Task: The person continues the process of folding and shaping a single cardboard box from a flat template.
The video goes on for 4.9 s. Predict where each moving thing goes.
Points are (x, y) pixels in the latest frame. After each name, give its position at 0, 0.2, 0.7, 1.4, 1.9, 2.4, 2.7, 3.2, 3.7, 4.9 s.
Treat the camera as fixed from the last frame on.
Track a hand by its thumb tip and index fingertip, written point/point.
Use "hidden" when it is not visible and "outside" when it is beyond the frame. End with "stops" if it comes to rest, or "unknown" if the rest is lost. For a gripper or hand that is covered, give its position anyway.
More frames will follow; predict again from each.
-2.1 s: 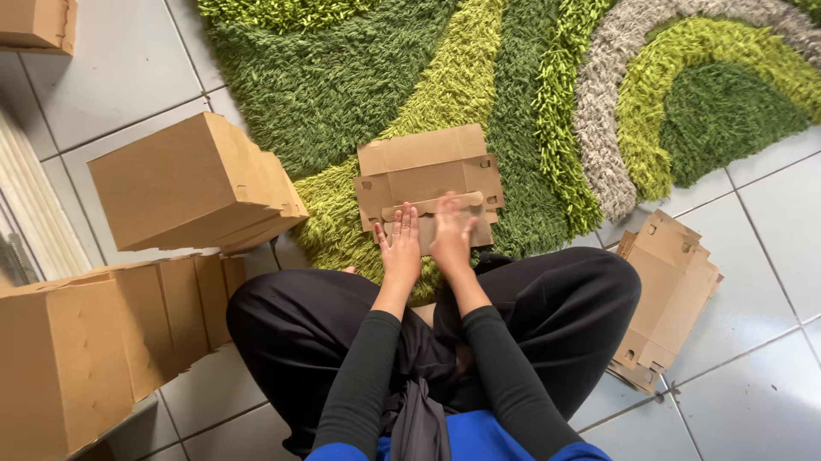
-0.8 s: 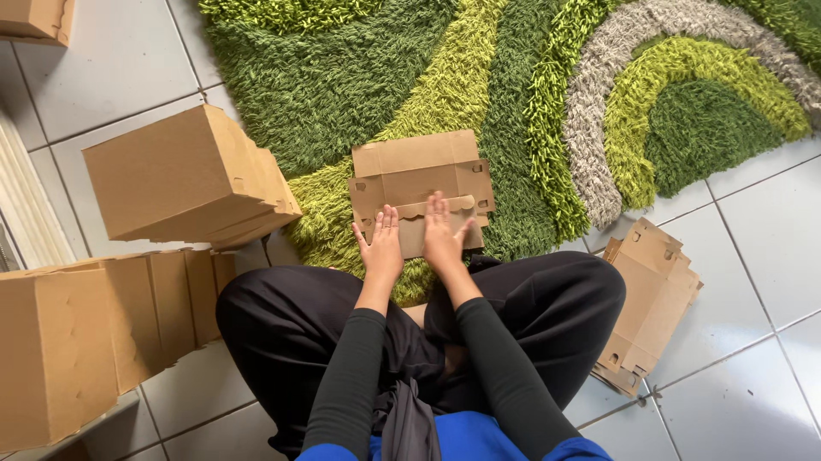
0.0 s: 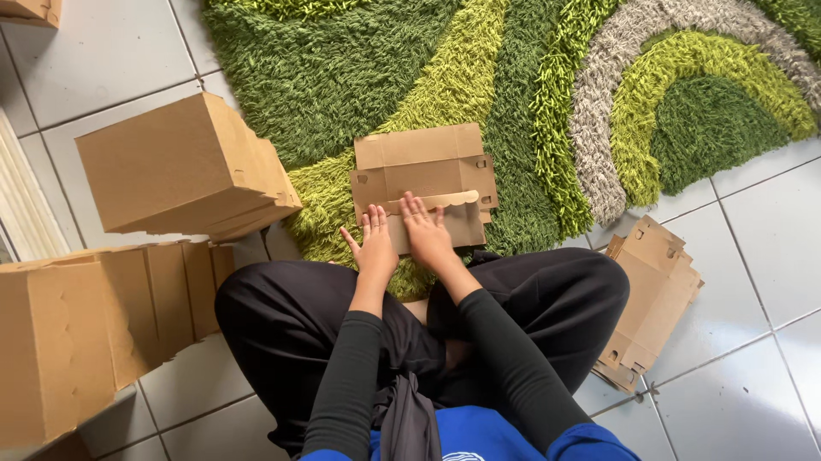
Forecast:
brown die-cut cardboard box template: (422, 187) (422, 188) (423, 192) (477, 200) (425, 146) (425, 152) (430, 157) stops
left hand: (381, 253)/(378, 209) (379, 255)/(378, 209) (360, 244)/(358, 218) (346, 237)/(340, 220) (351, 229)/(366, 229) (414, 234)/(410, 235) (435, 243)/(434, 267) (384, 238)/(378, 230) (421, 263)/(419, 228) (429, 262)/(447, 234)
right hand: (423, 238)/(401, 200) (447, 237)/(430, 196) (488, 209)/(492, 195) (528, 212)/(532, 204) (530, 97)/(561, 83) (468, 219)/(465, 238) (472, 230)/(489, 219) (486, 222)/(496, 214) (458, 243)/(452, 227) (476, 247)/(468, 213)

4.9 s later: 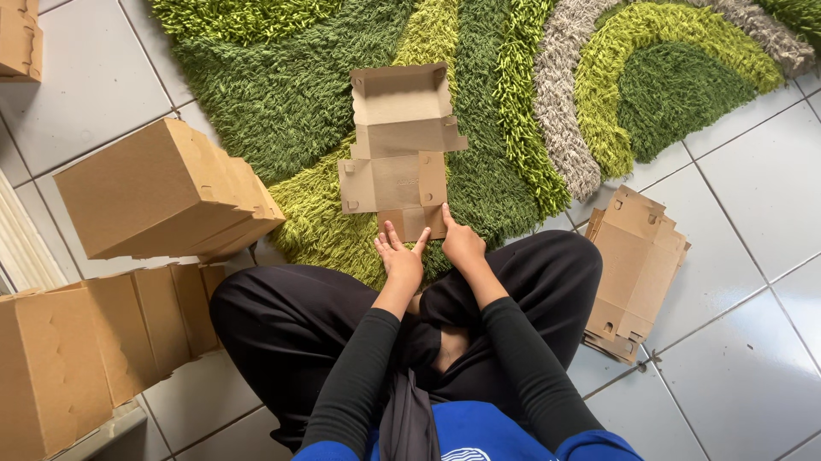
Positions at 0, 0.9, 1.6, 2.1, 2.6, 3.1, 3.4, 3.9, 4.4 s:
right hand: (454, 238)/(443, 206) (452, 244)/(447, 215) (451, 250)/(449, 223) (452, 252)/(450, 228) (452, 254)/(451, 231) (451, 251)/(452, 235) (452, 252)/(452, 235) (452, 255)/(450, 234) (452, 255)/(451, 227)

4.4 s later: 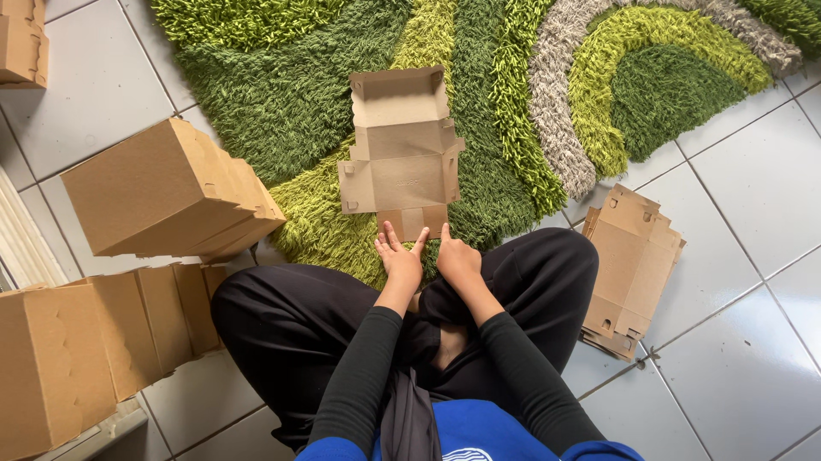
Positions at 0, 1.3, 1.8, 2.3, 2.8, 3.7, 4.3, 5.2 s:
left hand: (410, 260)/(425, 230) (410, 259)/(424, 230) (410, 258)/(425, 230) (410, 258)/(425, 230) (406, 262)/(423, 232) (408, 275)/(397, 239) stops
right hand: (450, 253)/(448, 226) (447, 241)/(445, 208) (444, 240)/(445, 205) (446, 248)/(447, 220) (446, 258)/(447, 233) (445, 258)/(446, 234) (450, 250)/(447, 214) (454, 246)/(446, 220)

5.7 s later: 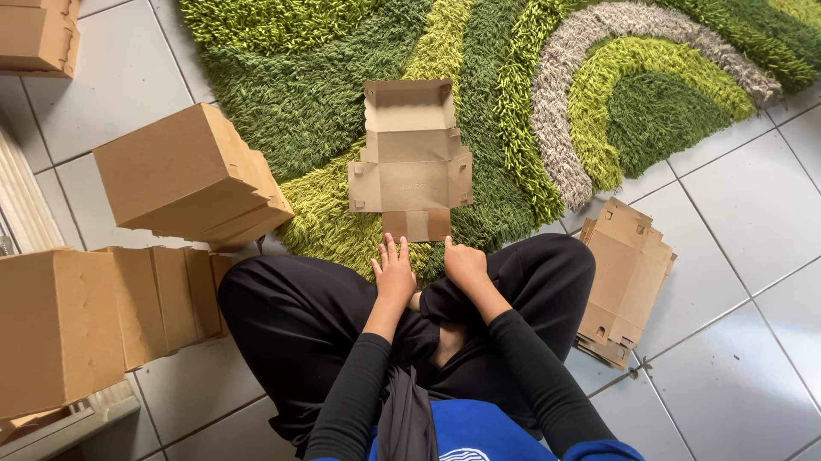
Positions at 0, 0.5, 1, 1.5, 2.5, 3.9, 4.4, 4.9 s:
right hand: (455, 254)/(450, 237) (453, 258)/(449, 238) (451, 257)/(449, 233) (450, 250)/(448, 217) (449, 248)/(447, 219) (437, 254)/(428, 261) (429, 265)/(401, 249) (427, 273)/(397, 245)

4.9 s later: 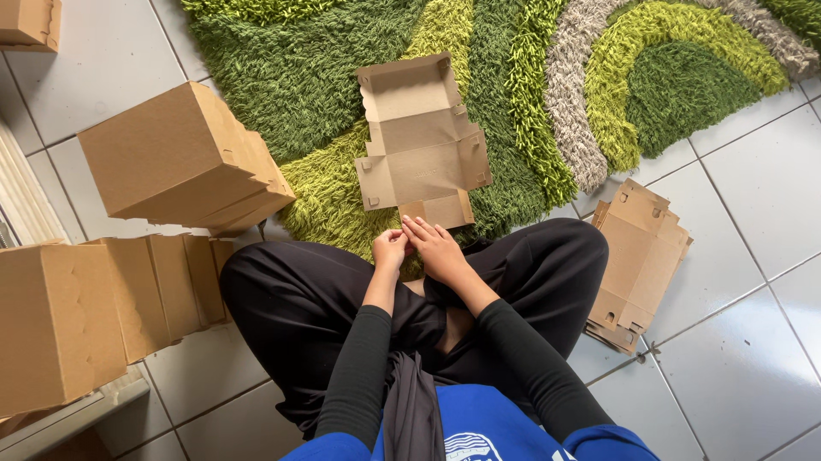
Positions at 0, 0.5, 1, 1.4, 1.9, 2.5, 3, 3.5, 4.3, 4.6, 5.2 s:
left hand: (411, 233)/(410, 231) (404, 235)/(405, 232) (406, 234)/(405, 231) (404, 235)/(405, 231) (405, 236)/(407, 230) (400, 234)/(407, 236) (395, 238)/(403, 238) (395, 234)/(400, 234) (393, 233)/(393, 230) (395, 235)/(392, 230) (402, 228)/(399, 225)
right hand: (433, 256)/(402, 227) (420, 242)/(402, 217) (409, 236)/(399, 206) (405, 234)/(397, 203) (416, 246)/(403, 219) (424, 263)/(405, 237) (413, 254)/(400, 230) (405, 235)/(396, 211) (408, 252)/(401, 226) (416, 258)/(405, 240) (413, 242)/(417, 217)

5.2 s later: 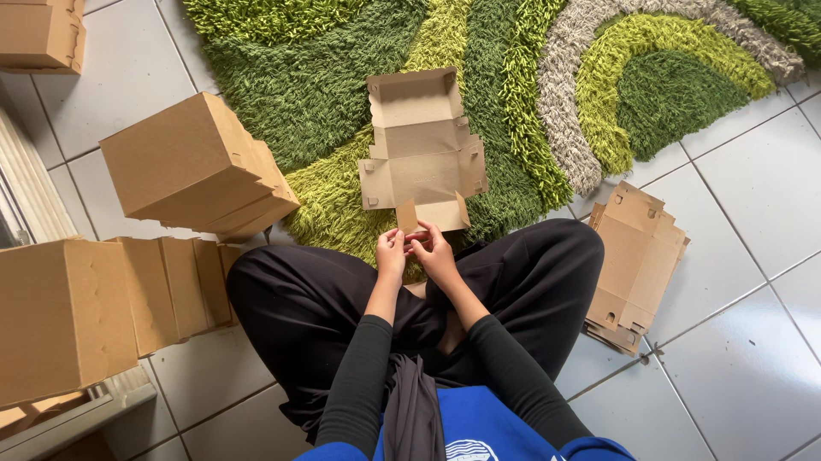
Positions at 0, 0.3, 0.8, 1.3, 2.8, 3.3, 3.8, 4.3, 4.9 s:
left hand: (402, 231)/(398, 229) (398, 227)/(401, 229) (405, 230)/(400, 229) (396, 246)/(391, 244) (425, 243)/(423, 216) (422, 249)/(422, 211) (422, 254)/(419, 216) (401, 227)/(391, 210) (396, 227)/(389, 194)
right hand: (412, 243)/(415, 219) (410, 239)/(405, 229) (418, 233)/(417, 229) (488, 211)/(493, 201) (417, 200)/(431, 178) (415, 183)/(433, 155) (416, 195)/(430, 170) (396, 220)/(419, 187) (399, 218)/(420, 185)

